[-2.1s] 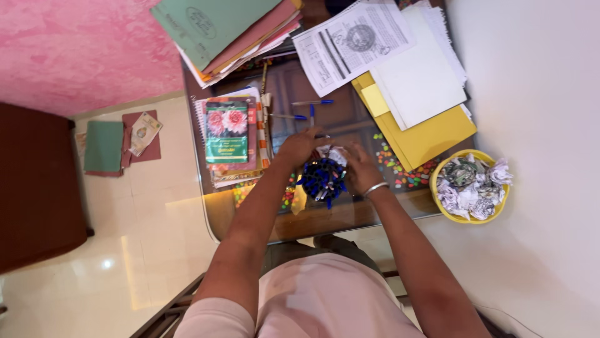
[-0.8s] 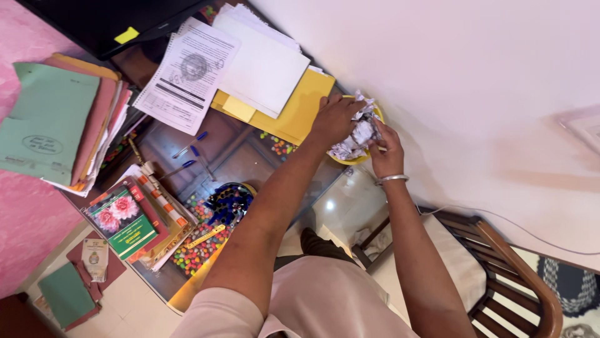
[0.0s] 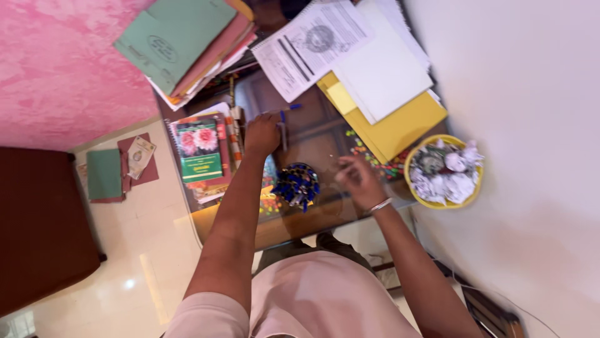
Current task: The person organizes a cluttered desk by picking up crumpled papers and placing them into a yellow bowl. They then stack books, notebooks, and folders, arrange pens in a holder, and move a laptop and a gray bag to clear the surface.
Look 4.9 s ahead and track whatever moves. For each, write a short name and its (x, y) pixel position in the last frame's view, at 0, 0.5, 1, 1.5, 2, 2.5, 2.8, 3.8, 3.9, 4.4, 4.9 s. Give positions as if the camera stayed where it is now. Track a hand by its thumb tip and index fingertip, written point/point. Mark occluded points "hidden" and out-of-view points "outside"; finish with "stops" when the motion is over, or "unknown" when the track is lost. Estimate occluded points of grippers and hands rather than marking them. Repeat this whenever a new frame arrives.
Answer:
blue-capped ballpoint pen: (272, 134) (279, 142) (324, 153) (313, 165) (305, 161) (305, 161) hidden hidden hidden hidden hidden
blue-capped ballpoint pen: (283, 130) (283, 130) (283, 130) (279, 134) (248, 150) (271, 179) (282, 183) hidden hidden hidden hidden
blue-capped ballpoint pen: (284, 109) (284, 109) (284, 109) (284, 109) (284, 109) (284, 109) (284, 109) (308, 106) (315, 114) (324, 121) (319, 152)
patterned pencil: (232, 91) (232, 91) (232, 91) (232, 91) (232, 91) (232, 91) (232, 91) (243, 79) (247, 84) (261, 71) (277, 108)
yellow holder full of blue pens: (296, 186) (300, 185) (290, 173) (290, 173) (290, 173) (290, 185) (295, 187) (287, 161) stops
left hand: (276, 131)/(278, 120) (267, 141)/(270, 137) (303, 158)/(304, 154) (279, 133)/(274, 128) (243, 149)/(239, 141) (271, 185)/(267, 175) (283, 189)/(279, 177) (238, 92)/(234, 91) (240, 93)/(236, 92) (247, 91)/(246, 75) (262, 101)/(264, 100)
right hand: (336, 176)/(340, 158) (306, 207)/(316, 165) (311, 154)/(313, 148) (309, 163)/(308, 157) (298, 161)/(298, 156) (300, 169)/(297, 164) (299, 176)/(299, 165) (307, 114)/(300, 108) (318, 123)/(311, 118) (327, 122)/(322, 117) (317, 155)/(323, 147)

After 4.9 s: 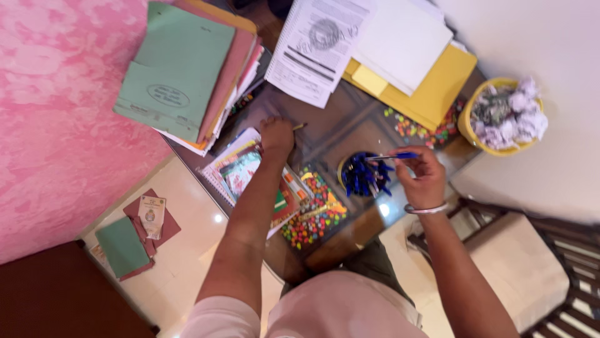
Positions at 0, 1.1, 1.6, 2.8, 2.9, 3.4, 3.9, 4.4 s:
blue-capped ballpoint pen: (394, 157) (369, 177) hidden hidden hidden hidden hidden hidden
patterned pencil: (294, 128) (358, 158) hidden hidden hidden hidden hidden hidden
light purple pen: hidden hidden hidden (343, 194) (361, 205) (363, 204) (363, 200) hidden
yellow utility knife: (314, 213) (314, 213) (314, 213) (314, 213) (314, 213) (314, 213) (315, 211) (365, 218)
left hand: (287, 127)/(286, 125) (356, 155)/(359, 150) (344, 145)/(344, 132) (312, 195)/(319, 190) (325, 204)/(331, 194) (290, 206)/(291, 194) (304, 223)/(299, 212) (355, 234)/(352, 227)
right hand: (396, 161)/(401, 152) (379, 174)/(382, 165) (386, 196)/(391, 190) (347, 196)/(349, 188) (365, 205)/(366, 200) (368, 205)/(365, 200) (357, 207)/(363, 197) (363, 232)/(362, 229)

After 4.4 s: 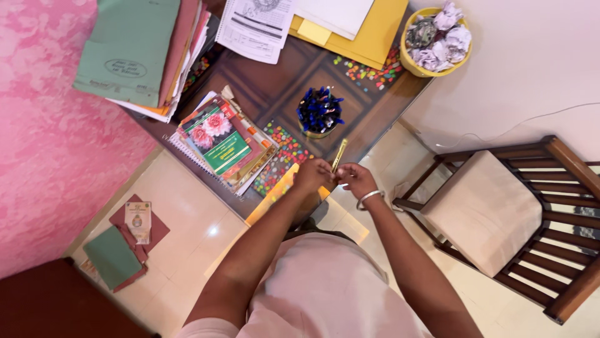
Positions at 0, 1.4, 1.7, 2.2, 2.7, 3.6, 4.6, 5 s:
yellow utility knife: (338, 158) (389, 80) stops
stack of books and notebooks with rose cover: (223, 141) (223, 141) (223, 141) (223, 142) (228, 143) (240, 118) (206, 101) (206, 101)
printed sheets with table and seal: hidden hidden hidden hidden hidden (255, 40) (256, 54) (255, 77)
left hand: (333, 176)/(330, 170) (259, 180)/(259, 174) (202, 177)/(205, 178) (204, 171)/(203, 176) (213, 153)/(202, 157) (246, 71)/(241, 65) (229, 65)/(217, 53) (221, 65)/(228, 68)
right hand: (341, 174)/(340, 171) (404, 98)/(407, 84) (335, 150)/(333, 145) (253, 141)/(264, 124) (244, 146)/(268, 128) (282, 135)/(297, 122) (289, 112)/(288, 109) (279, 82)/(285, 78)

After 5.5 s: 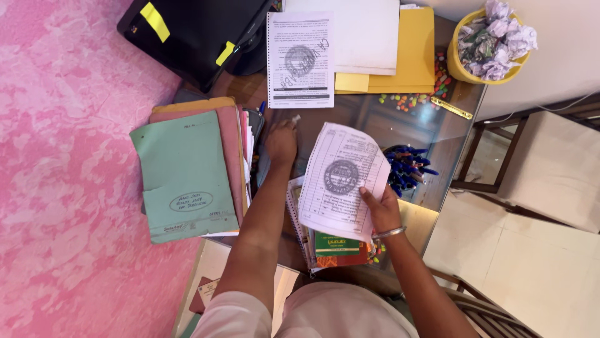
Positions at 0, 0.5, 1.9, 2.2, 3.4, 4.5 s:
printed sheets with seal and handwriting: (300, 60) (303, 56) (336, 224) (338, 224) (334, 218) (334, 218)
small gray paper scrap: (294, 119) (290, 86) (321, 274) (308, 281) hidden hidden
left hand: (297, 132)/(294, 119) (290, 89)/(285, 85) (305, 260)/(300, 256) (299, 258)/(294, 253) (431, 165)/(427, 154) (364, 77)/(351, 67)
right hand: (363, 190)/(362, 183) (355, 197)/(355, 190) (375, 216)/(365, 210) (375, 224)/(369, 210) (518, 79)/(521, 78) (507, 135)/(502, 132)

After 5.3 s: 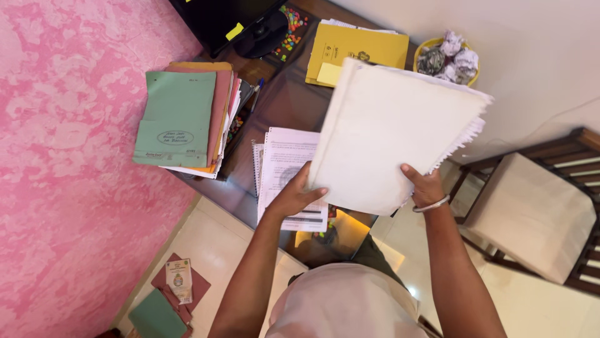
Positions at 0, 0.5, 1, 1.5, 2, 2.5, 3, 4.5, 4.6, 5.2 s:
printed sheets with seal and handwriting: (292, 177) (292, 177) (292, 177) (292, 177) (292, 177) (294, 179) (235, 119) (412, 189) (411, 190) hidden
printed sheets with table and seal: hidden hidden hidden hidden hidden hidden (295, 204) (246, 118) (295, 120) (403, 194)
white and black folder with papers: (394, 136) (396, 178) (418, 186) (428, 191) (401, 144) (400, 157) (394, 167) (387, 168) (394, 171) (382, 166)
left hand: (325, 190)/(320, 160) (335, 233)/(344, 191) (355, 248)/(356, 202) (356, 233)/(357, 200) (304, 180)/(292, 169) (265, 183)/(261, 180) (212, 151)/(219, 154) (226, 144)/(220, 139) (267, 140)/(260, 135) (313, 152)/(292, 138)
right hand: (403, 166)/(412, 148) (419, 190)/(414, 178) (445, 198)/(425, 171) (441, 208)/(440, 192) (435, 199)/(436, 179) (429, 202)/(432, 184) (432, 212)/(431, 198) (431, 213)/(432, 200) (431, 214)/(430, 201) (425, 216)/(428, 205)

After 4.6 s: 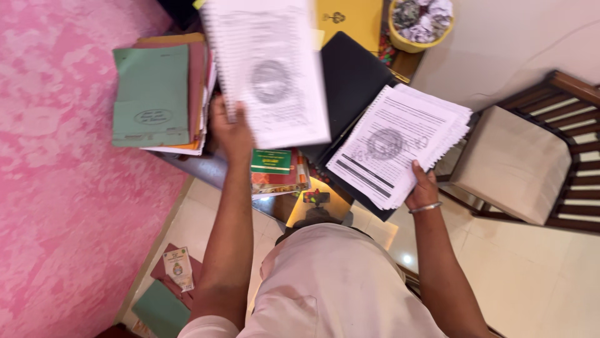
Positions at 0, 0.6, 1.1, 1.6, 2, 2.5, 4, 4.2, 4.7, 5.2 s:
printed sheets with table and seal: (267, 75) (386, 148) (393, 178) hidden hidden hidden hidden hidden hidden hidden
white and black folder with papers: (375, 127) (363, 123) (392, 148) (393, 154) (376, 135) (365, 124) (366, 132) (367, 135) (367, 137) (370, 120)
yellow sticky note pad: (309, 39) (309, 39) (309, 39) (309, 39) (309, 39) (309, 39) (309, 39) (308, 37) (302, 43) (248, 112)
left hand: (242, 103)/(236, 99) (292, 114)/(269, 102) (368, 174)/(368, 171) (371, 224)/(380, 205) (311, 166)/(305, 149) (305, 165)/(301, 138) (303, 57)/(292, 62) (307, 48)/(289, 45) (299, 49)/(288, 45) (243, 122)/(240, 115)
right hand: (413, 163)/(412, 152) (408, 167)/(411, 156) (409, 171)/(408, 156) (409, 178)/(418, 159) (397, 168)/(401, 138) (370, 155)/(373, 148) (383, 144)/(389, 144) (383, 146)/(390, 147) (383, 147)/(396, 149) (380, 150)/(393, 142)

